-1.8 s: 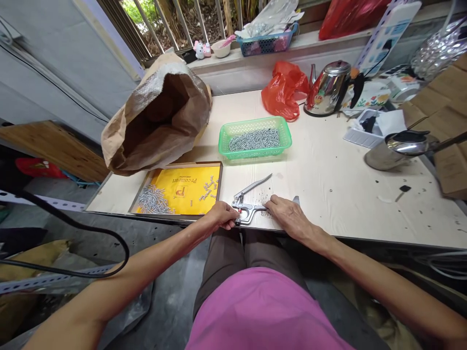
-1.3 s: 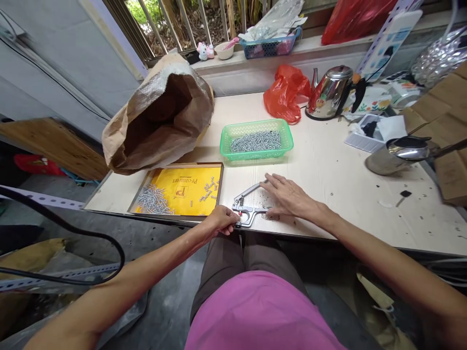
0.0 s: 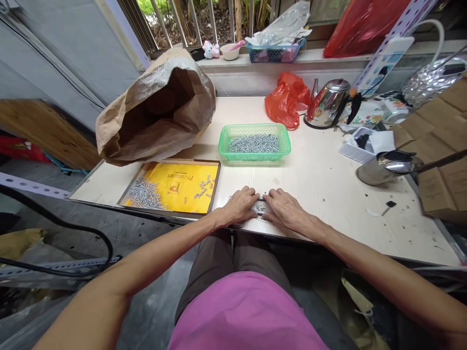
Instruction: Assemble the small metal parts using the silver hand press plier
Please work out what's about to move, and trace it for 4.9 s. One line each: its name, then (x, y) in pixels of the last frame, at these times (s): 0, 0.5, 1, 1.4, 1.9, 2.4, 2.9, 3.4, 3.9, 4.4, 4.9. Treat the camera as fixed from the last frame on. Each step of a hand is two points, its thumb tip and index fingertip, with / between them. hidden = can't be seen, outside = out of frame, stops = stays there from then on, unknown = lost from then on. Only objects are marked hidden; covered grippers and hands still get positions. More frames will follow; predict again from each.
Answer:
silver hand press plier: (259, 206) (258, 208) (232, 213) (231, 220) (236, 211) (243, 209) (244, 210) (244, 209) (243, 208) (244, 208) (256, 212)
left hand: (257, 213)/(258, 202) (255, 217)/(261, 208) (269, 246)/(273, 233) (186, 205)/(186, 208) (189, 199)/(191, 201) (236, 213)/(233, 218) (240, 215)/(233, 222) (237, 217)/(233, 222) (239, 218)/(231, 223) (239, 218)/(232, 223) (251, 223)/(246, 215)
right hand: (265, 214)/(266, 202) (265, 213)/(268, 208) (243, 208)/(243, 210) (224, 199)/(223, 202) (250, 184)/(249, 185) (262, 218)/(262, 219) (263, 216)/(263, 217) (263, 215)/(262, 217) (263, 222)/(258, 189) (263, 218)/(261, 194) (264, 218)/(260, 206)

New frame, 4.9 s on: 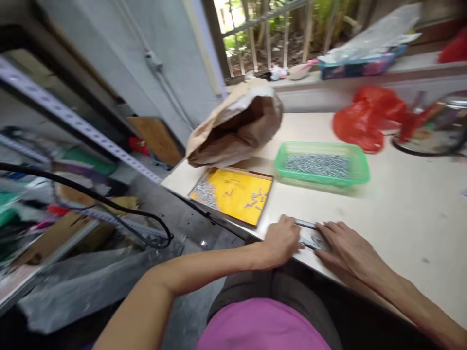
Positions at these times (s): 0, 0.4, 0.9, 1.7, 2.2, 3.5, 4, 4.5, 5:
silver hand press plier: (306, 234) (313, 241) (311, 243) (288, 226) (282, 242) (289, 229) (296, 227) (299, 228) (300, 227)
left hand: (300, 245)/(295, 234) (313, 251)/(312, 228) (314, 251)/(306, 241) (318, 256)/(325, 252) (319, 267)/(324, 263) (214, 195)/(213, 196) (266, 221)/(263, 223) (292, 234)/(287, 238) (292, 235)/(286, 237)
right hand: (316, 244)/(312, 229) (315, 252)/(316, 227) (313, 251)/(315, 250) (313, 213)/(311, 213) (274, 233)/(275, 238) (307, 241)/(302, 238) (317, 235)/(313, 236) (322, 236)/(316, 237) (321, 235)/(316, 236)

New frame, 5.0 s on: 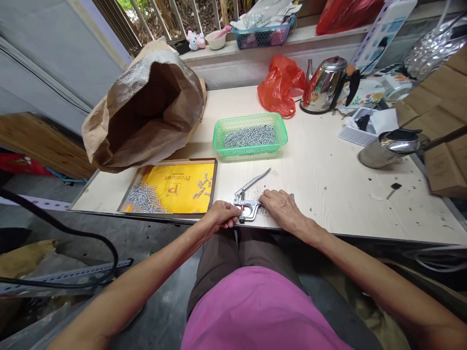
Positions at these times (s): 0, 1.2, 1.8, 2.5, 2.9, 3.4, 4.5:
silver hand press plier: (250, 202) (248, 205) (250, 205) (259, 198) (261, 198) (260, 195) (237, 221)
left hand: (245, 212)/(240, 217) (244, 216)/(241, 221) (245, 215)/(240, 221) (260, 210)/(257, 188) (261, 204)/(258, 195) (258, 202)/(259, 194) (280, 234)/(276, 214)
right hand: (267, 203)/(264, 205) (263, 210)/(258, 187) (266, 210)/(257, 179) (267, 207)/(261, 188) (268, 201)/(268, 195) (265, 202)/(265, 190) (229, 215)/(232, 217)

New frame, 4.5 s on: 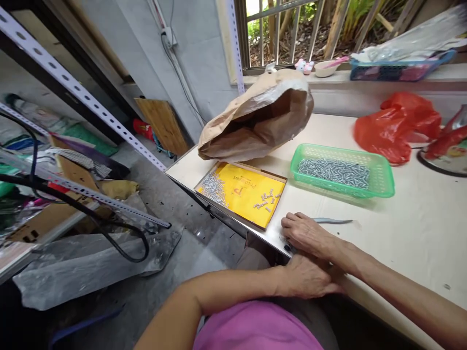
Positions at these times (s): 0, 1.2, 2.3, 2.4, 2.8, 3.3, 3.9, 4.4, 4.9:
silver hand press plier: (293, 247) (304, 241) (310, 236) (310, 236) (311, 237) (308, 236) (309, 237) (326, 241) (327, 246)
left hand: (351, 296)/(349, 267) (220, 193)/(220, 195) (301, 242)/(294, 244) (302, 242)/(294, 244) (304, 246)/(294, 245) (303, 246)/(291, 246) (300, 244)/(291, 248) (328, 254)/(327, 230) (327, 248)/(321, 244)
right hand: (287, 236)/(288, 240) (326, 258)/(320, 248) (341, 252)/(334, 253) (341, 252)/(334, 253) (342, 253)/(336, 255) (334, 262)/(331, 216) (334, 253)/(331, 225) (333, 252)/(327, 229) (332, 251)/(331, 253)

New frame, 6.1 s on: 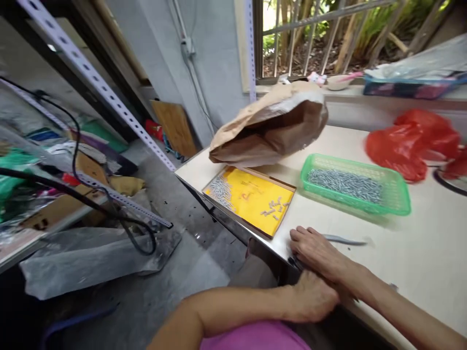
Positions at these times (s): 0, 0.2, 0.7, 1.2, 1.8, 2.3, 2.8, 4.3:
silver hand press plier: (301, 261) (295, 256) (309, 253) (309, 251) (323, 250) (325, 248) (325, 249) (338, 249)
left hand: (337, 293)/(341, 283) (339, 291)/(342, 287) (243, 201)/(241, 204) (224, 197)/(226, 198) (308, 245)/(306, 250) (317, 255)/(306, 260) (312, 257)/(304, 261) (333, 260)/(334, 246)
right hand: (293, 248)/(294, 253) (295, 239)/(295, 243) unknown

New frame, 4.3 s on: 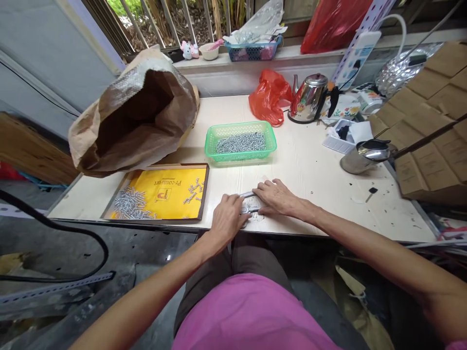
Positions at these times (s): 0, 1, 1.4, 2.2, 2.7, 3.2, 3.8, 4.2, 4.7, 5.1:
silver hand press plier: (249, 203) (254, 199) (237, 204) (234, 215) (234, 215) (238, 208) stops
left hand: (246, 214)/(244, 203) (252, 208)/(251, 198) (269, 229)/(270, 213) (178, 214)/(182, 217) (149, 219)/(149, 224) (151, 211)/(147, 218) (231, 211)/(228, 217) (236, 214)/(227, 221) (235, 218)/(225, 222) (235, 222)/(228, 225)
right hand: (260, 212)/(256, 196) (260, 200)/(258, 196) (256, 184)/(257, 186) (234, 142)/(236, 137) (256, 212)/(253, 204) (261, 215)/(257, 213) (266, 212)/(261, 214) (267, 212)/(262, 215) (267, 211)/(264, 215) (263, 215)/(261, 210)

